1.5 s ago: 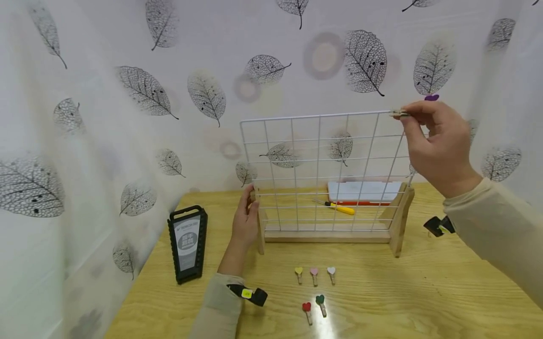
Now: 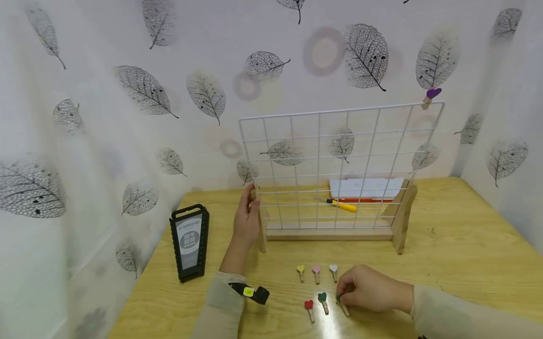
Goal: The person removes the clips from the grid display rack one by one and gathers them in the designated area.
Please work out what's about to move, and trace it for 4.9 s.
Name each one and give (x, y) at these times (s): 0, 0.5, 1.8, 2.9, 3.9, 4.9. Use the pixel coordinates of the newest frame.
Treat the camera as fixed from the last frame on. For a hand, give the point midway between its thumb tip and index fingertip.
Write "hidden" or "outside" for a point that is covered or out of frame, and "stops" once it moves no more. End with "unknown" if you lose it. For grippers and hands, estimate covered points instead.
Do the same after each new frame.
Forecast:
purple heart clip: (431, 97) (431, 97) (431, 97) (428, 106) (432, 104) (336, 251)
right hand: (340, 304) (335, 286) (442, 81) (435, 102) (435, 103) (338, 254)

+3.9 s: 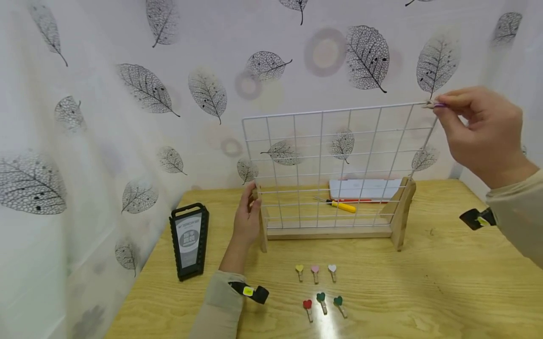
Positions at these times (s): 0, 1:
purple heart clip: (434, 105) (336, 251)
right hand: (436, 105) (338, 253)

